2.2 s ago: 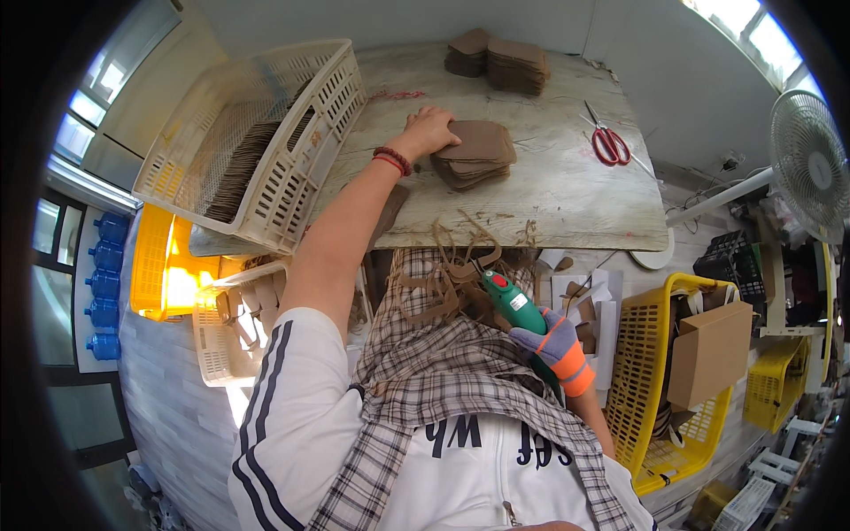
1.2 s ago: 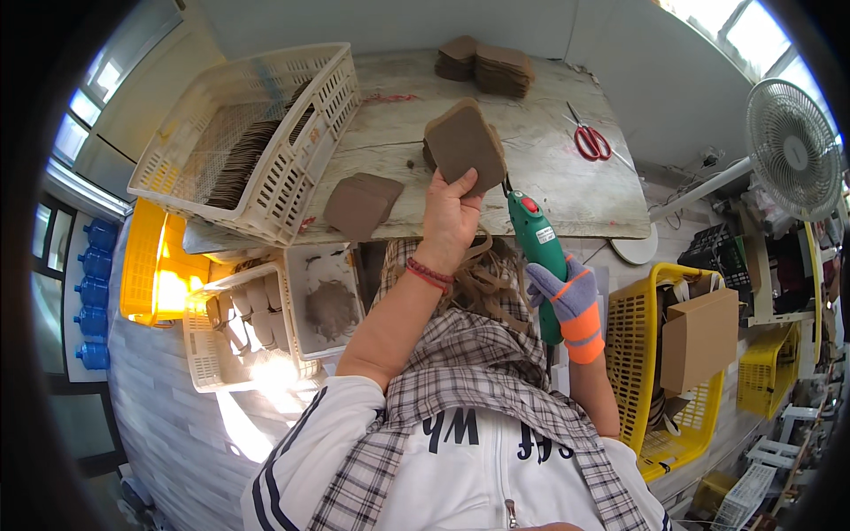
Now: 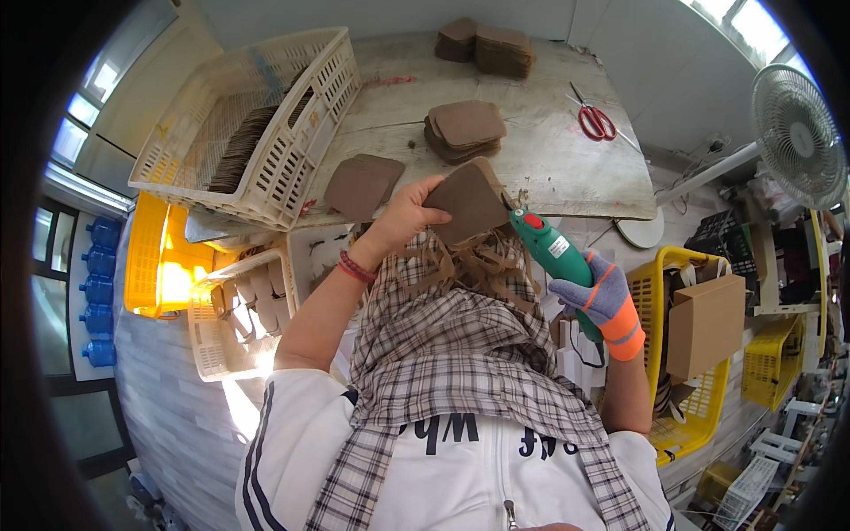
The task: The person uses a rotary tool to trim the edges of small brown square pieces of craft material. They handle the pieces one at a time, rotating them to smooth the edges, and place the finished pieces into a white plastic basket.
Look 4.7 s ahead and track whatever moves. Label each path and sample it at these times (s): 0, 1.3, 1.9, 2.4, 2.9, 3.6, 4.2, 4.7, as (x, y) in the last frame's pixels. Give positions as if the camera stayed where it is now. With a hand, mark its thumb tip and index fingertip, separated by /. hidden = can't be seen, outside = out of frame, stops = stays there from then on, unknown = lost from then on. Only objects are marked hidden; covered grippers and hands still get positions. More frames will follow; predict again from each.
green electric trimming tool: (555, 252) (525, 264) (507, 252) (518, 253) (536, 249) (535, 248) (544, 224) (548, 225)
brown square piece: (469, 202) (442, 233) (448, 257) (426, 195) (362, 183) stops
brown square piece: (467, 123) (467, 123) (467, 123) (467, 123) (467, 123) (469, 123) (462, 130) (477, 144)
left hand: (450, 217)/(463, 188) (440, 222)/(439, 208) (452, 240)/(462, 205) (408, 197)/(406, 181) (364, 155)/(362, 141) (464, 131)/(448, 120) (460, 143)/(454, 131) (479, 157)/(470, 139)
right hand: (552, 283)/(561, 267) (524, 298)/(534, 277) (509, 281)/(518, 264) (511, 278)/(519, 267) (530, 272)/(537, 265) (530, 271)/(538, 265) (534, 245)/(542, 241) (539, 247)/(546, 244)

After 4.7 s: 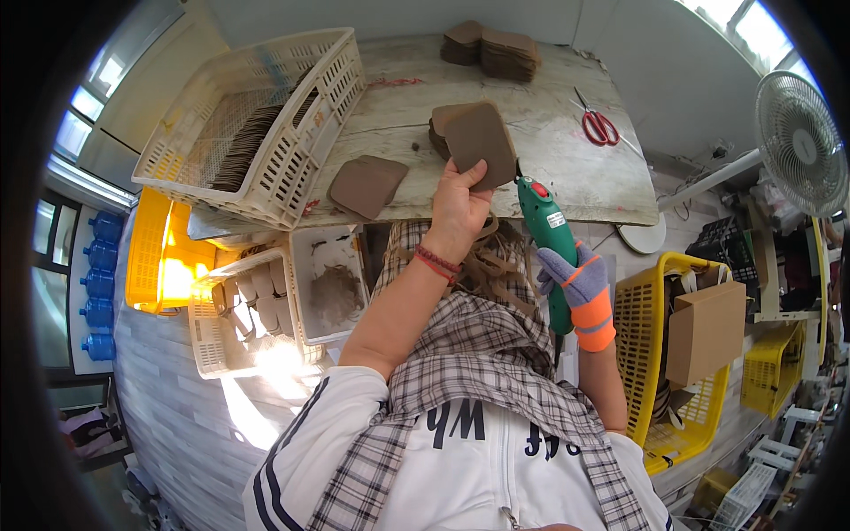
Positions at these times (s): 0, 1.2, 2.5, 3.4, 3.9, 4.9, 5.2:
green electric trimming tool: (550, 230) (552, 260) (523, 271) (522, 256) (516, 251) (536, 252) (538, 245)
brown square piece: (481, 147) (479, 223) (450, 247) (419, 193) (437, 209) (362, 181) (362, 181)
brown square piece: (446, 118) (446, 118) (446, 118) (446, 118) (446, 118) (471, 119) (460, 110)
left hand: (482, 161)/(474, 142) (463, 232)/(477, 209) (453, 234)/(452, 223) (395, 191)/(393, 184) (419, 202)/(413, 190) (448, 124)/(438, 108) (442, 119)/(435, 118)
right hand: (541, 251)/(547, 249) (545, 290)/(556, 273) (521, 301)/(534, 280) (515, 281)/(525, 272) (508, 278)/(520, 268) (528, 274)/(539, 269) (528, 265)/(537, 261)

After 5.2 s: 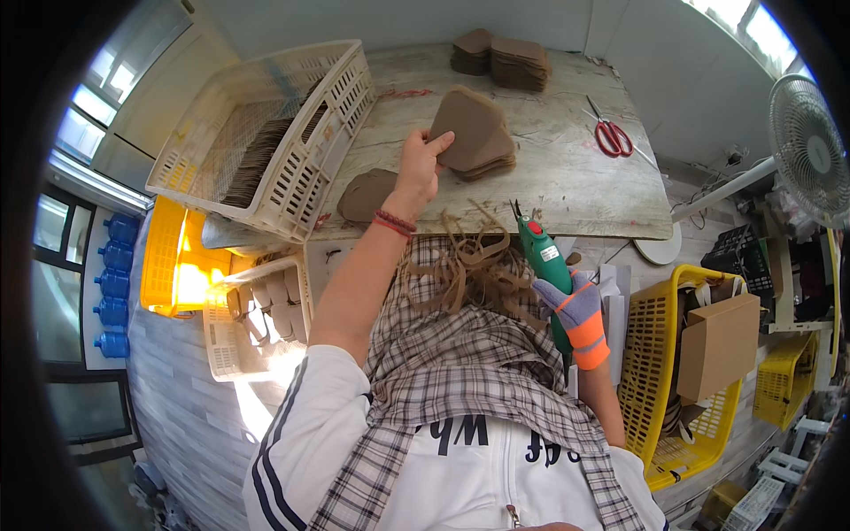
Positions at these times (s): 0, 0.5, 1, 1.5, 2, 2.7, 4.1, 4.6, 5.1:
green electric trimming tool: (547, 262) (557, 252) (565, 249) (583, 259) (557, 280) (536, 285) (538, 273) (544, 275) (552, 250)
brown square piece: (464, 129) (480, 156) (500, 180) (503, 211) (483, 247) (448, 246) (370, 201) stops
left hand: (450, 134)/(444, 132) (482, 170)/(469, 153) (505, 196)/(497, 171) (496, 227)/(500, 193) (470, 254)/(486, 227) (442, 229)/(439, 213) (385, 153)/(380, 131) (472, 149)/(457, 132) (467, 162)/(462, 151)
right hand: (537, 282)/(547, 277) (546, 275)/(554, 270) (553, 271)/(562, 268) (575, 287)/(582, 278) (548, 310)/(562, 292) (534, 314)/(543, 301) (531, 296)/(539, 288) (537, 299)/(547, 293) (542, 273)/(551, 268)

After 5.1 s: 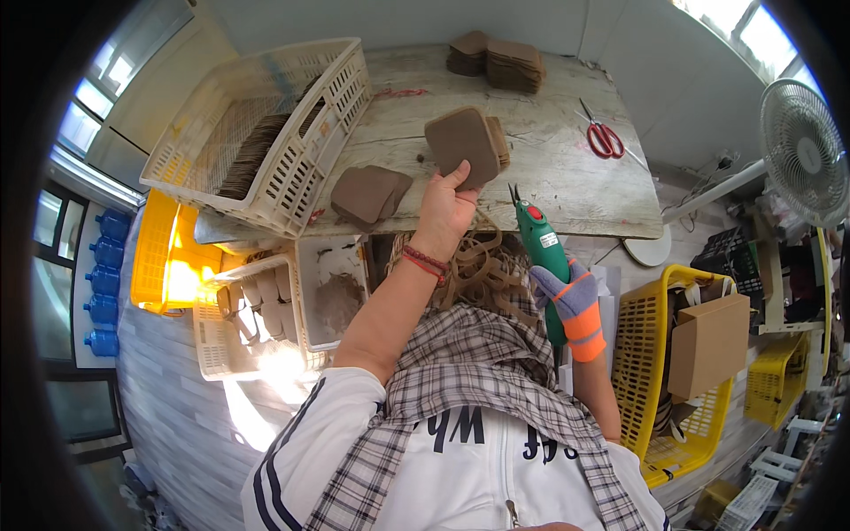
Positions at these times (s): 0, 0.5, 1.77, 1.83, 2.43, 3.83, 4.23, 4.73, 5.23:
green electric trimming tool: (545, 247) (547, 243) (546, 267) (545, 267) (532, 281) (536, 270) (533, 274) (539, 260) (542, 249)
brown square piece: (462, 147) (477, 161) (477, 243) (477, 246) (443, 235) (367, 187) stops
brown square piece: hidden hidden (468, 140) (468, 140) (468, 140) (468, 140) (473, 139) (455, 142) (465, 167)
left hand: (463, 160)/(458, 149) (481, 175)/(475, 160) (464, 248)/(475, 226) (465, 250)/(476, 229) (438, 218)/(438, 205) (361, 164)/(356, 144) (455, 146)/(446, 125) (458, 152)/(450, 144) (468, 175)/(467, 166)
right hand: (535, 270)/(543, 265) (537, 268)/(545, 261) (537, 299)/(549, 281) (536, 297)/(547, 280) (529, 311)/(541, 297) (530, 294)/(539, 285) (527, 295)/(535, 291) (530, 281)/(538, 275) (532, 273)/(540, 269)

